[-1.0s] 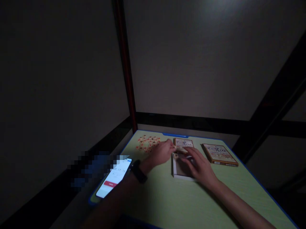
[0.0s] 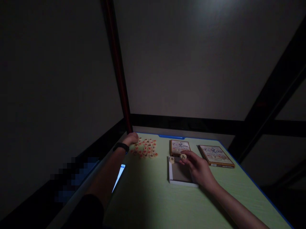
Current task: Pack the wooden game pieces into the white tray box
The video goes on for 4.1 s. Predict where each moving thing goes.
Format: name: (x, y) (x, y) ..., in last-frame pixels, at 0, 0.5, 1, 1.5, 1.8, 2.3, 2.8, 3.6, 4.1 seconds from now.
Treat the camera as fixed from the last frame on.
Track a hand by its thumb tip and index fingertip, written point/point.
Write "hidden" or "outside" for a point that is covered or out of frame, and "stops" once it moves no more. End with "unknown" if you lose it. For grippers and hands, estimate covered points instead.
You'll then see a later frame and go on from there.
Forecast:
round wooden chess piece: (183, 157) (183, 158) (176, 162) stops
round wooden chess piece: hidden hidden hidden (170, 154) (171, 156) (172, 156) (173, 157) (171, 160) (171, 160)
left hand: (136, 142)/(138, 140) (134, 143)/(138, 139) (158, 144)/(160, 144) (168, 156)/(171, 152) (169, 158)/(172, 154) (171, 159)/(174, 154) (172, 159)/(173, 151) (171, 163)/(174, 157) (170, 162)/(173, 158)
right hand: (183, 159)/(181, 155) (183, 160)/(181, 158) (177, 163)/(173, 160) (180, 163)/(175, 160) (180, 163)/(175, 159) (178, 162)/(175, 160) (179, 162)/(176, 156) (177, 163)/(173, 158) (178, 163)/(173, 159)

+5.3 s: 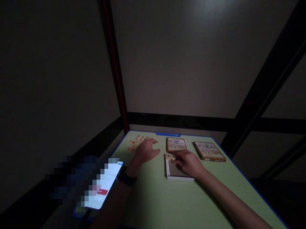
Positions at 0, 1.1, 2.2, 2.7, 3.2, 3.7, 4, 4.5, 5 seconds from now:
round wooden chess piece: hidden hidden (151, 135) (158, 141) (167, 147) (177, 154) stops
right hand: (175, 160)/(171, 153) (178, 155)/(175, 152) (179, 153)/(175, 152) (177, 159)/(170, 154) (177, 159)/(171, 157) (178, 155)/(174, 153) stops

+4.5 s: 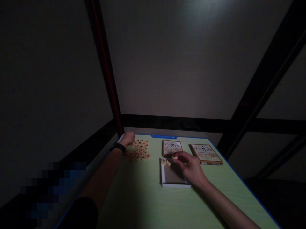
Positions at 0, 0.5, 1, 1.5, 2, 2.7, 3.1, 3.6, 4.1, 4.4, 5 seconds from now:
round wooden chess piece: (175, 158) (175, 158) (175, 158) (177, 157) (172, 161) (168, 169) (166, 168) (167, 165) (165, 167) stops
round wooden chess piece: hidden hidden hidden (168, 156) (167, 160) (167, 170) hidden hidden hidden hidden hidden
left hand: (132, 140)/(134, 139) (132, 142)/(132, 141) (134, 139)/(135, 137) (171, 155)/(169, 154) (170, 159)/(169, 159) (157, 156)/(161, 156) (159, 159)/(163, 160) (160, 160)/(163, 160) (160, 160)/(163, 160) (160, 160)/(163, 160) (159, 157)/(162, 157)
right hand: (174, 159)/(173, 158) (174, 160)/(173, 159) (175, 160)/(171, 155) (176, 158)/(172, 154) (172, 163)/(168, 160) (170, 171)/(165, 167) (168, 170)/(161, 167) (167, 167)/(163, 163) (168, 171)/(161, 165) stops

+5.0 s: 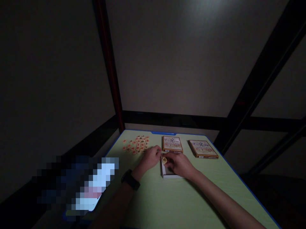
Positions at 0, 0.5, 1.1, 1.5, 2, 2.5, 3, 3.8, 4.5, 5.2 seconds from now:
round wooden chess piece: hidden hidden hidden hidden hidden hidden hidden (173, 152) (175, 155) (171, 162)
left hand: (159, 152)/(162, 152) (138, 140)/(139, 141) (142, 143)/(143, 140) (140, 137)/(140, 136) (141, 138)/(141, 136) (141, 138)/(142, 137) (143, 137)/(143, 136) (172, 154)/(177, 149) (165, 149)/(169, 145) (164, 151)/(164, 147)
right hand: (168, 165)/(162, 157) (172, 154)/(170, 152) (174, 154)/(171, 155) (174, 154)/(171, 154) (174, 153)/(172, 154) (174, 154)/(171, 155) (174, 154)/(171, 155) (175, 150)/(174, 147) (176, 157)/(171, 154) (172, 165)/(172, 165)

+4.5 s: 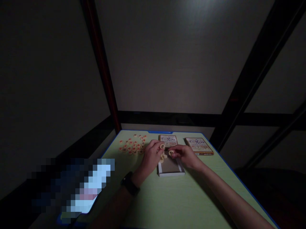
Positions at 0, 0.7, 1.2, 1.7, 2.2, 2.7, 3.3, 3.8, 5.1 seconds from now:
round wooden chess piece: (171, 153) (167, 160) (166, 160) (166, 160) hidden hidden hidden hidden hidden
round wooden chess piece: (163, 146) (160, 148) (161, 148) (164, 154) (167, 160) stops
left hand: (161, 148)/(165, 144) (160, 149)/(160, 146) (162, 151)/(162, 147) (166, 154)/(165, 147) (165, 160)/(163, 149) (164, 164)/(165, 154) (163, 165)/(164, 153) (165, 166)/(165, 154) (140, 135)/(141, 135)
right hand: (172, 155)/(168, 153) (168, 163)/(168, 163) (169, 162)/(167, 160) (168, 156)/(163, 150) (169, 160)/(165, 159) (169, 161)/(163, 158) (172, 160)/(164, 151) (174, 158)/(169, 153) (177, 154)/(170, 151)

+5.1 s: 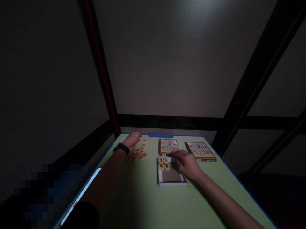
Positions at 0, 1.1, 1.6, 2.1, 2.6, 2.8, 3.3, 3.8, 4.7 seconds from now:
round wooden chess piece: hidden hidden (172, 155) (170, 155) (170, 158) (169, 159) hidden hidden (166, 161)
left hand: (139, 139)/(141, 139) (167, 161)/(171, 157) (165, 161)/(166, 154) (166, 156)/(166, 151) (167, 160)/(167, 153) (168, 161)/(168, 155) (171, 165)/(170, 157) (168, 163)/(167, 155) (164, 155)/(164, 153)
right hand: (178, 160)/(170, 157) (170, 158)/(168, 153) (172, 154)/(171, 151) (169, 157)/(166, 152) (167, 162)/(168, 158) (166, 164)/(169, 159) (162, 167)/(171, 164) (167, 164)/(164, 159) (167, 164)/(164, 159)

